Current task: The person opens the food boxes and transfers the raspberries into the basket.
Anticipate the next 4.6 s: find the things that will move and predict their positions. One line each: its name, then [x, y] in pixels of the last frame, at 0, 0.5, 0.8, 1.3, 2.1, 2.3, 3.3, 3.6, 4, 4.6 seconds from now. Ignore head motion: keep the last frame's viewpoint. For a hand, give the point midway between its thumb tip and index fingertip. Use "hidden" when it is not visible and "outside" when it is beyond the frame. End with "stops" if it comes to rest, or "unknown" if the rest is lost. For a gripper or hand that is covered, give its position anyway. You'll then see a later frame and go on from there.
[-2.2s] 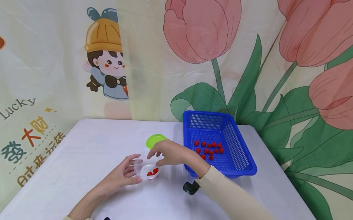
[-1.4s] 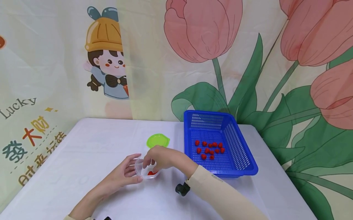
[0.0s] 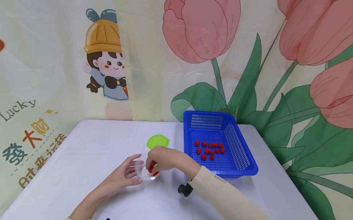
red raspberry: [151, 169] [172, 157] [193, 150] [212, 150] [216, 154] [215, 154] stops
right hand: [142, 169] [163, 157] [183, 151] [202, 149] [206, 154] [205, 154] [204, 155] [205, 152] [198, 148] [171, 150]

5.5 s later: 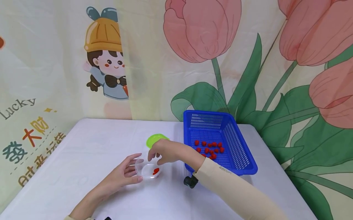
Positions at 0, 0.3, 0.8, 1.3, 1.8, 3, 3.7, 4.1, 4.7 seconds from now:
right hand: [146, 162] [145, 165] [145, 167] [145, 170] [146, 170] [144, 166] [145, 168] stops

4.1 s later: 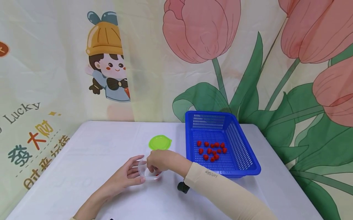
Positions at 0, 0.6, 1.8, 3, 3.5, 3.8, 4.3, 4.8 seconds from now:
red raspberry: hidden hidden [169, 154] [218, 151] [221, 154] [221, 156] stops
right hand: [146, 170] [145, 170] [159, 157] [209, 151] [212, 154] [211, 155] [211, 156] [204, 154]

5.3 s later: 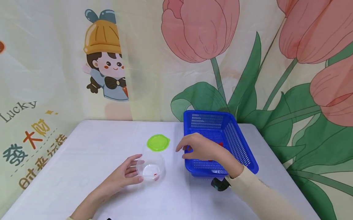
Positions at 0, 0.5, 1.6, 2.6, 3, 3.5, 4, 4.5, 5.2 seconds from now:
small red raspberry piece: [156, 175] [156, 175] [156, 175] hidden hidden [155, 172] [163, 159] [192, 152] [219, 150]
right hand: [171, 154] [152, 160] [145, 171] [147, 176] [147, 175] [146, 170] [155, 159] [184, 151] [211, 149]

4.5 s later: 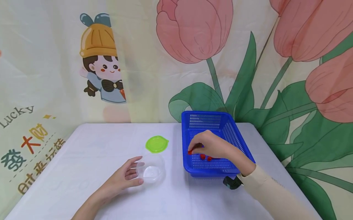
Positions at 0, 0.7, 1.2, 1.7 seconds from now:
small red raspberry piece: [190, 152] [217, 149] [222, 150] [222, 152]
right hand: [181, 152] [209, 149] [213, 150] [212, 152]

